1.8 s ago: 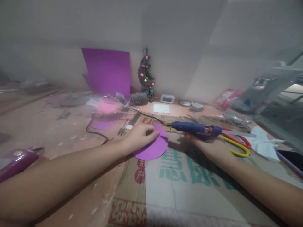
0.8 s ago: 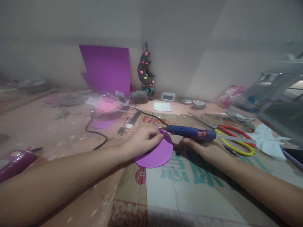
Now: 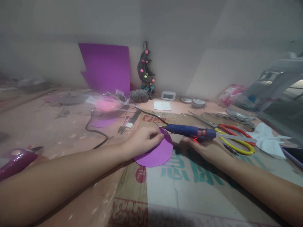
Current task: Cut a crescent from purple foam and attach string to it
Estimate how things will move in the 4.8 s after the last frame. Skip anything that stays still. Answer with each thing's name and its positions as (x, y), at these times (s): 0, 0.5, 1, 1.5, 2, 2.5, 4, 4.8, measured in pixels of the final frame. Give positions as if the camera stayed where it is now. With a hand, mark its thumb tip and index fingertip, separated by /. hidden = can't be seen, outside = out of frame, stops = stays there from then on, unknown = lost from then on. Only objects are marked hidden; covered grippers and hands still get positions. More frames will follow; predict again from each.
blue hot glue gun: (191, 132) (190, 132) (191, 132) (191, 132) (192, 131) (190, 133) (176, 99) (177, 99)
purple foam crescent: (158, 154) (158, 154) (157, 154) (158, 154) (158, 154) (158, 154) (159, 157) (169, 150)
left hand: (163, 134)/(157, 143) (163, 135)/(157, 143) (162, 135)/(159, 143) (163, 135)/(155, 143) (163, 134)/(157, 142) (163, 135)/(156, 143) (165, 138)/(154, 145) (167, 141)/(166, 145)

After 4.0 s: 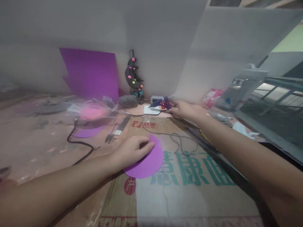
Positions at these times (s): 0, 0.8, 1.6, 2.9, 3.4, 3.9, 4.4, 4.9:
purple foam crescent: (149, 164) (158, 156) (155, 153) (157, 155) (158, 156) (157, 157) stops
piece of grey string: (175, 137) (170, 137) (167, 140) (165, 140) (165, 139) (163, 140) (160, 139) (160, 139)
left hand: (154, 144)/(144, 152) (156, 147)/(155, 151) (155, 146)/(156, 147) (156, 149)/(158, 144) (156, 149)/(160, 140) (157, 149)/(159, 137) (158, 150)/(160, 150) (157, 149)/(160, 138)
right hand: (169, 111)/(170, 106) (176, 136)/(176, 140) (172, 138)/(171, 141) (170, 141)/(171, 144) (168, 142)/(170, 144) (165, 147)/(166, 150) stops

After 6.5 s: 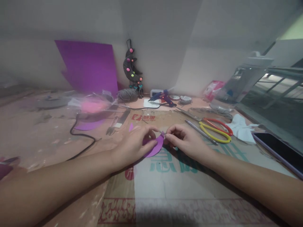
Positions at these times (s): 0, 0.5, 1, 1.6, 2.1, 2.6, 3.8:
purple foam crescent: (155, 149) (153, 152) (154, 153) (156, 163) (153, 156) (143, 138) (150, 153)
piece of grey string: (160, 132) (160, 132) (161, 132) (158, 134) (158, 129) (147, 111) (158, 127)
left hand: (156, 141)/(159, 133) (159, 140)/(159, 141) (159, 142)/(161, 145) (163, 142)/(160, 148) (159, 137)/(154, 143) (148, 122)/(144, 127) (157, 136)/(157, 140)
right hand: (164, 135)/(167, 138) (165, 136)/(167, 139) (166, 134)/(169, 137) (165, 138)/(168, 140) (162, 128)/(165, 130) (147, 102)/(150, 104) (159, 132)/(162, 133)

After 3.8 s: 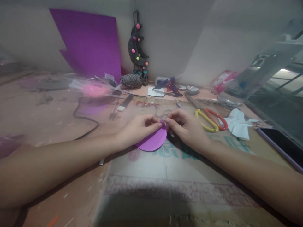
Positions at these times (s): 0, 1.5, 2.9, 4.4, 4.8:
left hand: (162, 124)/(161, 128) (162, 126)/(161, 130) (157, 122)/(161, 119) (162, 128)/(161, 118) (163, 127)/(163, 116)

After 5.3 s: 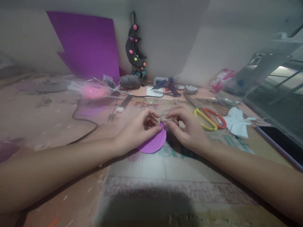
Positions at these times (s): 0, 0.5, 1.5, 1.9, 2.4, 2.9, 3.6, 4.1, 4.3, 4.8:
piece of grey string: (163, 115) (163, 113) (163, 115) (163, 117) (166, 112) (166, 112) (167, 111) (165, 116) (166, 112) (166, 111)
left hand: (162, 127)/(158, 119) (162, 128)/(159, 117) (160, 127)/(159, 116) (161, 128)/(161, 116) (161, 131)/(162, 118) (161, 133)/(164, 120) (160, 133)/(166, 122) (160, 129)/(162, 116) stops
right hand: (168, 122)/(166, 120) (169, 124)/(162, 125) (165, 123)/(162, 112) (164, 122)/(163, 112) (161, 129)/(163, 127) (161, 131)/(162, 127) (160, 132)/(164, 129) (169, 111)/(165, 111) (170, 111)/(172, 114) (169, 112)/(171, 118)

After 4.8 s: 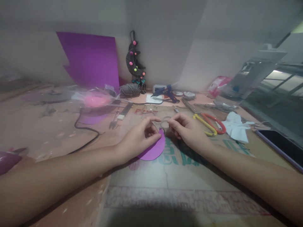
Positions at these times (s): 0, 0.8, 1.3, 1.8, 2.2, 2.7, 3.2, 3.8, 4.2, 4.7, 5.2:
left hand: (159, 135)/(161, 122) (158, 123)/(157, 120) (159, 123)/(156, 129) (159, 126)/(156, 131) (155, 127)/(159, 122) (160, 127)/(156, 130) (152, 120)/(153, 122) (158, 126)/(157, 126) (158, 128)/(155, 130) unknown
right hand: (168, 119)/(171, 124) (164, 132)/(172, 141) (163, 134)/(171, 142) (163, 136)/(172, 144) (163, 136)/(172, 143) (163, 138)/(170, 145) stops

